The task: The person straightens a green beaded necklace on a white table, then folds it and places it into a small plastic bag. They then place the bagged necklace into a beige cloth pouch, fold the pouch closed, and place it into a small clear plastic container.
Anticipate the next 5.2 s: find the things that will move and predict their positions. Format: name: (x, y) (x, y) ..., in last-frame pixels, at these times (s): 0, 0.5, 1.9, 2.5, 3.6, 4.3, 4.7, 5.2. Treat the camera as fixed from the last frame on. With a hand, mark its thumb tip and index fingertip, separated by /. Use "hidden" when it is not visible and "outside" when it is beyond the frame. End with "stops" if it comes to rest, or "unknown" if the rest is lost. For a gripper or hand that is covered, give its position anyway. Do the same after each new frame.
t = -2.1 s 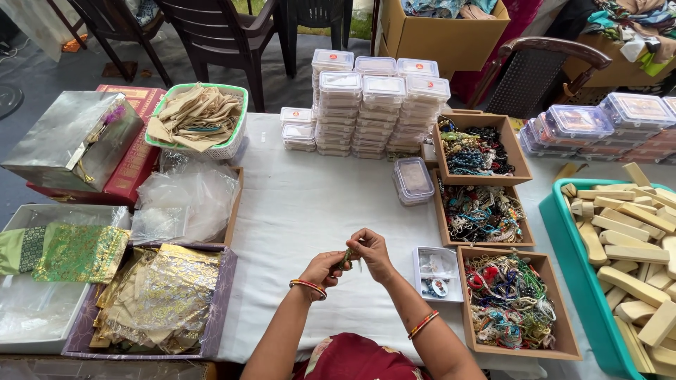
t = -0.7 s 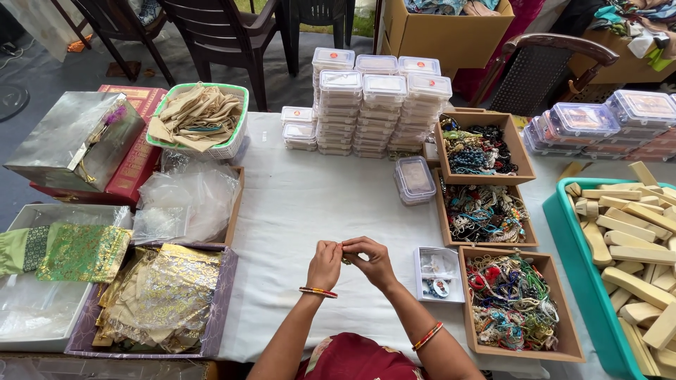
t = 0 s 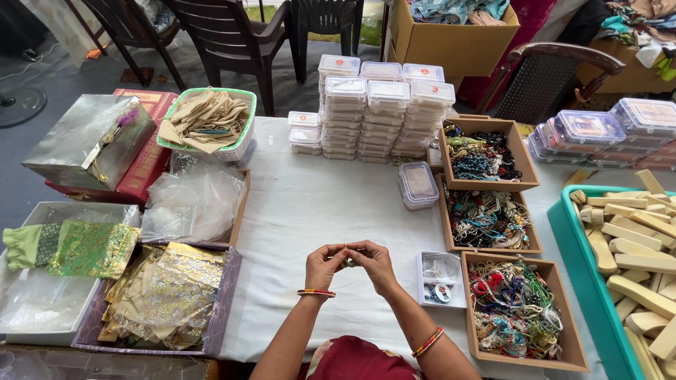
green beaded necklace: (348, 262) (345, 268) (364, 253) (343, 254) (366, 251) (339, 250) (320, 250) (320, 250)
small clear plastic bag: hidden hidden (155, 216) (332, 237) (348, 259) (335, 260) (326, 261) (326, 261)
left hand: (345, 250)/(346, 246) (348, 259)/(346, 255) (186, 223)/(176, 214) (335, 244)/(331, 240) (366, 279)/(350, 251) (356, 294)/(364, 237) (223, 255)/(206, 245) (144, 310)/(120, 314)
right hand: (350, 252)/(347, 248) (355, 255)/(345, 252) (375, 246)/(368, 246) (351, 242)/(346, 247) (385, 238)/(369, 237) (405, 238)/(382, 235) (342, 294)/(342, 271) (342, 295)/(342, 274)

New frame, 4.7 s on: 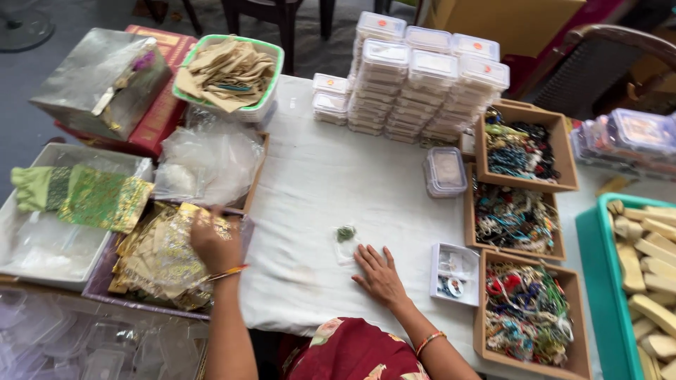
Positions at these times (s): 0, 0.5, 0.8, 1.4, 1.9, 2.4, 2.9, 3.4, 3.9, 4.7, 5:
green beaded necklace: (344, 233) (344, 233) (344, 233) (344, 233) (344, 233) (351, 249) (351, 257) (361, 242) (367, 255) (356, 251) hidden
small clear plastic bag: (344, 244) (344, 244) (344, 244) (344, 244) (344, 244) (352, 246) (352, 257) (358, 240) (367, 254) (356, 251) hidden
beige cloth pouch: hidden hidden hidden (144, 202) (318, 202) (318, 202) (319, 204) (339, 211) (353, 222) (358, 222) (357, 226)
left hand: (236, 222)/(220, 211) (154, 266)/(130, 267) (151, 256)/(139, 261) (162, 210)/(157, 213) (330, 247)/(331, 236) (333, 235)/(336, 228) (333, 228)/(332, 224) (343, 232)/(349, 218) (356, 251)/(367, 242) (346, 250)/(337, 238) (349, 252)/(348, 248)
right hand: (352, 275)/(354, 252) (352, 276)/(353, 255) (352, 276)/(354, 255) (355, 275)/(357, 254) (369, 280)/(366, 267) (362, 248)/(362, 241) (359, 267)/(362, 261) (359, 242)/(361, 236) (367, 243)/(377, 243) (364, 249)/(372, 247) (368, 250)/(376, 246)

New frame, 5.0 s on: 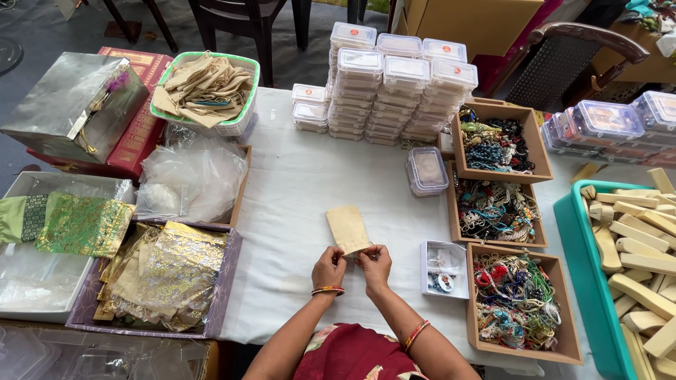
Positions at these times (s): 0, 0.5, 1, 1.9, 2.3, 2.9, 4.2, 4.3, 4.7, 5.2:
beige cloth pouch: (348, 229) (349, 234) (351, 236) (358, 232) (347, 238) (346, 235) (347, 233) (347, 231) (354, 248) (355, 229)
left hand: (341, 256)/(340, 252) (338, 257)/(334, 248) (338, 260)/(336, 244) (343, 230)/(344, 232) (332, 266)/(329, 246) (331, 256)/(329, 254) (336, 262)/(339, 248) (336, 254)/(345, 241) (352, 248)/(348, 235) (345, 230)/(351, 222)
right hand: (360, 252)/(368, 248) (359, 251)/(357, 246) (357, 253)/(353, 241) (374, 236)/(374, 232) (364, 267)/(369, 245) (363, 248)/(373, 243) (356, 261)/(352, 255) (360, 253)/(354, 248) (363, 242)/(362, 234) (366, 232)/(363, 227)

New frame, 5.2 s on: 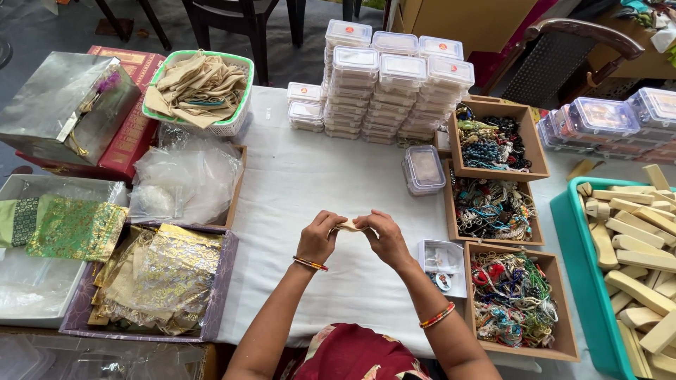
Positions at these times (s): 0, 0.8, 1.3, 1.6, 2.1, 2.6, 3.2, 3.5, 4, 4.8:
beige cloth pouch: (349, 226) (343, 244) (344, 245) (343, 245) (342, 243) (342, 243) (342, 258) (340, 253) (344, 257) (352, 269)
left hand: (339, 227)/(345, 220) (338, 268)/(340, 265) (334, 266)/(335, 265) (330, 267)/(332, 264) (336, 267)/(341, 263) (338, 268)/(341, 266) (334, 256)/(340, 248) (330, 252)/(339, 235) (340, 263)/(339, 250) (349, 267)/(346, 260)
right hand: (360, 229)/(357, 224) (356, 268)/(347, 265) (353, 269)/(349, 266) (353, 271)/(350, 268) (352, 271)/(343, 264) (352, 269)/(345, 265) (352, 254)/(349, 253) (348, 251)/(343, 242) (353, 258)/(354, 253) (356, 248)/(358, 240)

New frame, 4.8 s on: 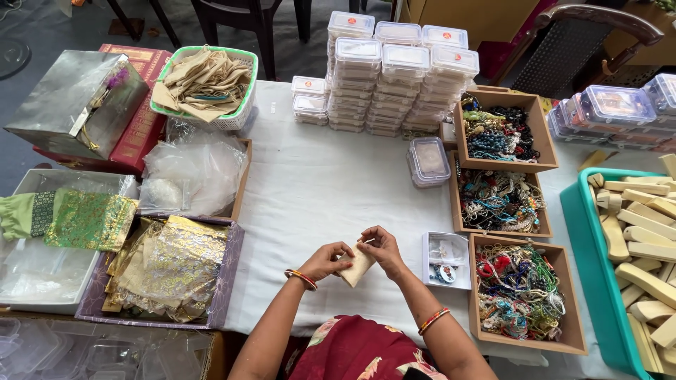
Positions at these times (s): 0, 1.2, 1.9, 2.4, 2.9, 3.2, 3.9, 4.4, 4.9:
beige cloth pouch: (356, 265) (358, 242) (353, 254) (356, 259) (353, 253) (350, 251) (352, 248) stops
left hand: (353, 263)/(351, 255) (348, 259)/(353, 238) (350, 253)/(351, 242) (355, 258)/(341, 247) (351, 259)/(353, 241) stops
right hand: (360, 244)/(362, 236) (345, 294)/(351, 254) (361, 260)/(356, 254) (358, 251)/(352, 241) (362, 231)/(362, 226) (349, 262)/(355, 232) (356, 264)/(355, 259) stops

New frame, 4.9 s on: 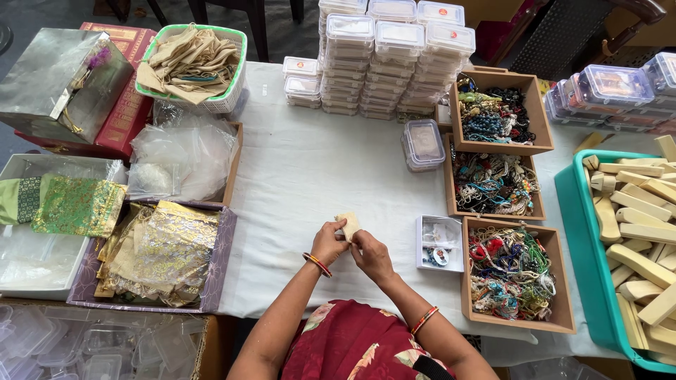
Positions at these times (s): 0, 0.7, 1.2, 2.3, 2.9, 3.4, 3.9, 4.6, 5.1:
beige cloth pouch: (348, 226) (344, 220) (346, 215) (344, 223) (346, 240) stops
left hand: (351, 245)/(346, 220) (350, 235)/(336, 215) (346, 231)/(337, 208) (342, 234)/(331, 211) (342, 234)/(333, 224) (341, 238)/(330, 225) (233, 243)/(234, 234) outside (46, 347)/(19, 359)
right hand: (352, 244)/(354, 240) (354, 239)/(352, 236) (353, 237)/(352, 231) (343, 253)/(363, 221) (356, 219)/(351, 209) (344, 237)/(348, 214) (347, 234)/(344, 232) stops

